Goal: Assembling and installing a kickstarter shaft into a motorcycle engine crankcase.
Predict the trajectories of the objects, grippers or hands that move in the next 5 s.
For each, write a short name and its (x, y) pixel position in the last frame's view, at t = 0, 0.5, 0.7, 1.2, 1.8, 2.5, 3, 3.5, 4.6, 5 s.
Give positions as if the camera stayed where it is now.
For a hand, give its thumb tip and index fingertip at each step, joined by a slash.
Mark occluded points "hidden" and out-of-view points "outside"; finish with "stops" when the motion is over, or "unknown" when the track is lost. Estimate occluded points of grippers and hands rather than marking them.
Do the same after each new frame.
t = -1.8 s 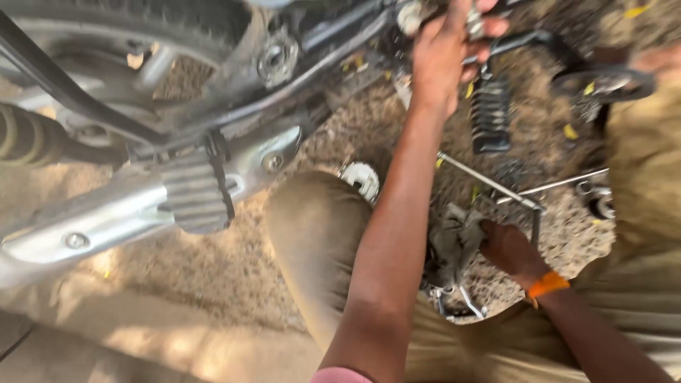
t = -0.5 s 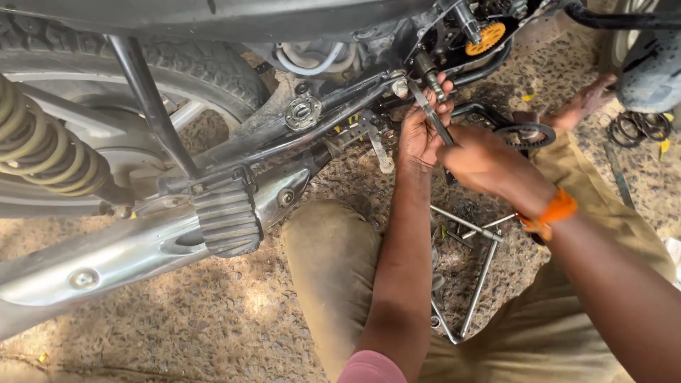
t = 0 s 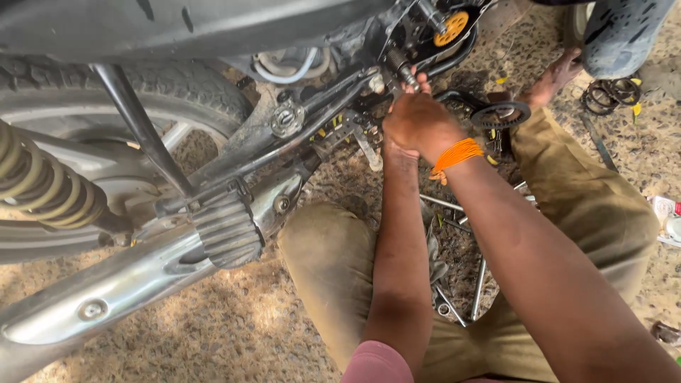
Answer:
steel combination pliers: (397, 96) (397, 75) (397, 74) (409, 86) (412, 85) (411, 91) (415, 85) (413, 85) (428, 73) (430, 61)
kickstarter shaft with coil spring: (402, 68) (405, 58) (406, 59) (409, 63) (409, 66) (405, 73) (410, 62) (409, 60) (401, 51) (401, 50)
left hand: (410, 87)/(417, 67) (411, 84)/(419, 63) (412, 86)/(418, 64) (414, 90)/(419, 70) (419, 98)/(422, 76) (414, 98)/(426, 78) (427, 104)/(431, 91) (428, 101)/(434, 95) (414, 105)/(414, 96) (417, 101)/(411, 93)
right hand: (396, 116)/(408, 115) (411, 117)/(416, 117) (409, 110)/(415, 116) (421, 115)/(428, 115) (424, 119)/(437, 132) (431, 122)/(441, 127) (428, 113)/(436, 120) (426, 113)/(441, 127) (453, 104)/(445, 97) (457, 102)/(454, 89)

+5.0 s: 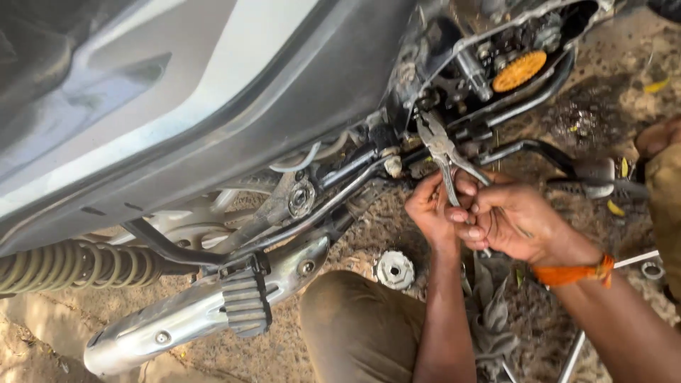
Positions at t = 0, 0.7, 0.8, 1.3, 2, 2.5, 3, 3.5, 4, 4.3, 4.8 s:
steel combination pliers: (446, 159) (428, 158) (445, 235) hidden hidden hidden hidden hidden hidden hidden hidden
kickstarter shaft with coil spring: (435, 117) (429, 125) (426, 134) (437, 151) (425, 148) (425, 138) (434, 144) (419, 141) (428, 145) (425, 137) (445, 131)
left hand: (452, 177)/(445, 167) (414, 194)/(427, 187) (432, 188)/(434, 170) (422, 172)/(436, 165) (414, 156)/(433, 149) (405, 131)/(438, 125) (417, 136)/(443, 136) (410, 147)/(439, 143) (415, 149)/(443, 156) (431, 156)/(427, 159) (448, 178)/(436, 167)
right hand: (477, 211)/(472, 195) (444, 197)/(424, 185) (478, 274)/(438, 259) (482, 365)/(489, 370) (470, 290)/(476, 293) (414, 158)/(435, 139) (416, 155)/(432, 136) (427, 170)/(431, 182) (441, 174)/(443, 181) (515, 249)/(525, 256) (575, 323)/(539, 287)

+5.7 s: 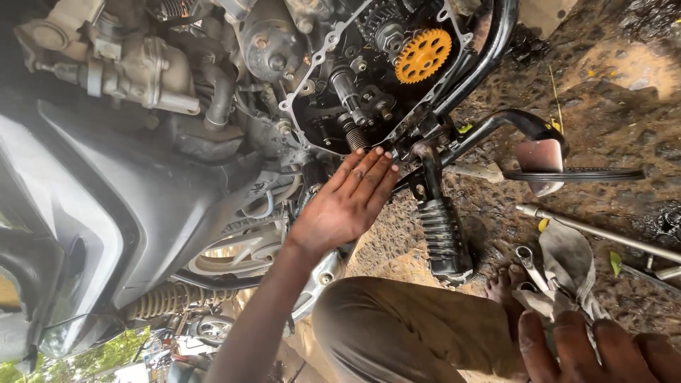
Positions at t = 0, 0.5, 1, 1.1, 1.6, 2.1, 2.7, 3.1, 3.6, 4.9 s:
kickstarter shaft with coil spring: (355, 136) (353, 135) (344, 149) (348, 149) (353, 162) (349, 176) (361, 179) (345, 163) (333, 170) (350, 146)
left hand: (377, 197)/(392, 164) (372, 197)/(374, 159) (325, 164)/(350, 145) (331, 160)/(355, 138) (338, 159)/(351, 147) (346, 158)/(362, 150) (354, 157)/(369, 146) (328, 163)/(354, 156) (322, 194)/(312, 167) (333, 167)/(352, 147)
right hand: (538, 351)/(545, 324) (540, 352)/(546, 309) (366, 245)/(379, 233) (355, 216)/(368, 205) (319, 205)/(334, 185) (337, 199)/(333, 178) (345, 198)/(360, 183) (366, 224)/(367, 207) (407, 221)/(387, 208) (345, 168)/(342, 149)

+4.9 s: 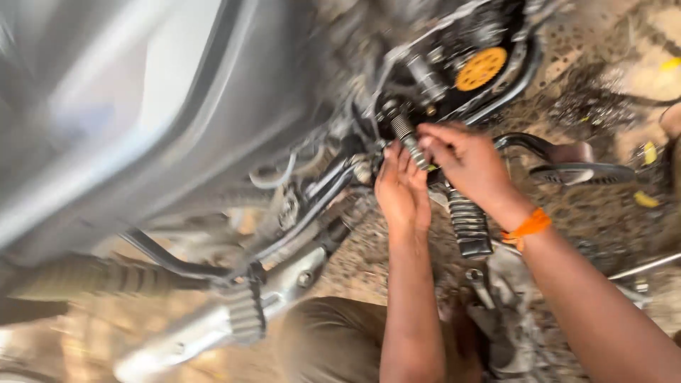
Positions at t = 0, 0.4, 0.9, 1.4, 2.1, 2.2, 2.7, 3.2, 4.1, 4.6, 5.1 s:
kickstarter shaft with coil spring: (406, 134) (419, 139) (465, 157) (477, 161) (442, 160) (441, 158) (460, 151) (448, 155) (438, 157) (443, 142) (444, 130)
left hand: (386, 152)/(403, 138) (386, 147)/(412, 134) (441, 142)/(459, 133) (462, 135)/(482, 128) (396, 153)/(439, 127) (418, 154)/(436, 132) (459, 148)/(464, 140) (441, 135)/(451, 130) (413, 139)/(435, 135) (420, 143)/(448, 120) (425, 139)/(456, 127)
right hand: (427, 143)/(420, 128) (400, 166)/(412, 141) (427, 155)/(445, 153) (433, 159)/(451, 154) (429, 163)/(452, 150) (427, 164)/(452, 151) (422, 163)/(450, 141) (417, 168)/(449, 151) (422, 161)/(442, 147) (468, 183)/(473, 174) (536, 257)/(542, 248)

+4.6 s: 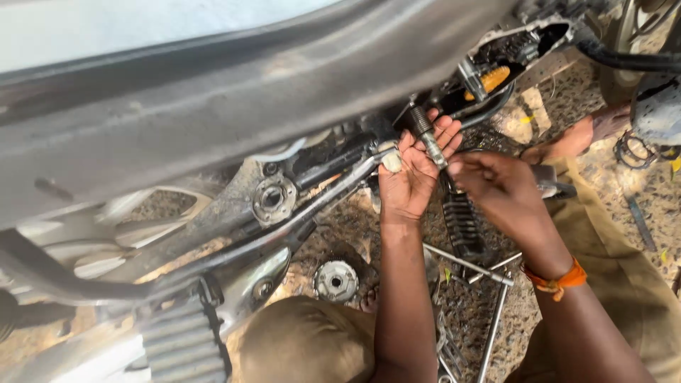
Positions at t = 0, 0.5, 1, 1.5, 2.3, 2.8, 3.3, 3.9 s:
steel combination pliers: hidden hidden hidden hidden (452, 317) (452, 207) (465, 157) (463, 150)
kickstarter shaft with coil spring: (426, 133) (432, 120) (400, 156) (401, 142) (404, 117) (410, 117) (408, 119) (419, 113)
left hand: (403, 129)/(434, 112) (418, 125)/(439, 120) (386, 139)/(405, 145) (393, 123)/(396, 126) (381, 99)/(409, 97) (389, 93)/(419, 100) (385, 105)/(402, 100) (413, 119)/(421, 101)
right hand: (454, 173)/(452, 167) (495, 245)/(493, 238) (443, 296)/(451, 295) (424, 334)/(428, 322) (457, 336)/(458, 336) (473, 268)/(463, 254) (498, 215)/(483, 151) (471, 207)/(476, 151)

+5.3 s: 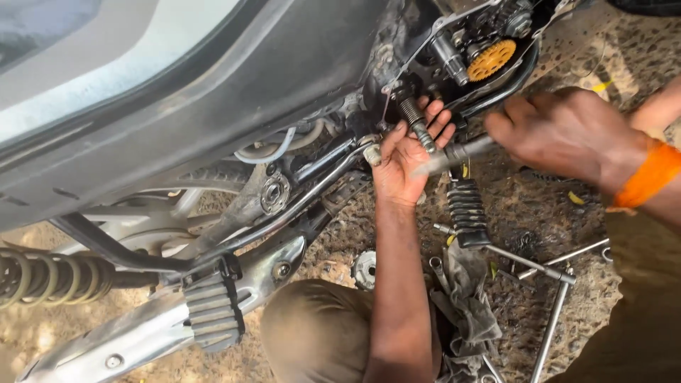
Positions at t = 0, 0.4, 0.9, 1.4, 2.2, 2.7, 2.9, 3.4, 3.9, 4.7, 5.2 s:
steel combination pliers: (463, 152) (471, 168) (463, 134) (459, 139) (488, 134) (482, 180) (494, 167) (467, 160) (449, 161) (453, 187) (458, 173)
kickstarter shaft with coil spring: (415, 119) (413, 109) (412, 112) (412, 109) (414, 107) (420, 109) (419, 111) (421, 113) (423, 116) (423, 124) (428, 124)
left hand: (401, 121)/(426, 99) (411, 120)/(430, 128) (407, 118)/(419, 125) (408, 118)/(421, 122) (406, 117)/(420, 121) (404, 109)/(434, 103) (400, 108)/(428, 98) (402, 109)/(429, 101) (405, 111)/(429, 103) stops
right hand: (515, 116)/(528, 116) (522, 115)/(533, 118) (507, 130)/(522, 121) (501, 131)/(520, 120) (528, 170)/(537, 160) (508, 230)/(475, 195) (509, 228)/(491, 197) (491, 214)/(492, 163) (451, 216)/(471, 164) (456, 227)/(458, 176) (475, 227)/(471, 176)

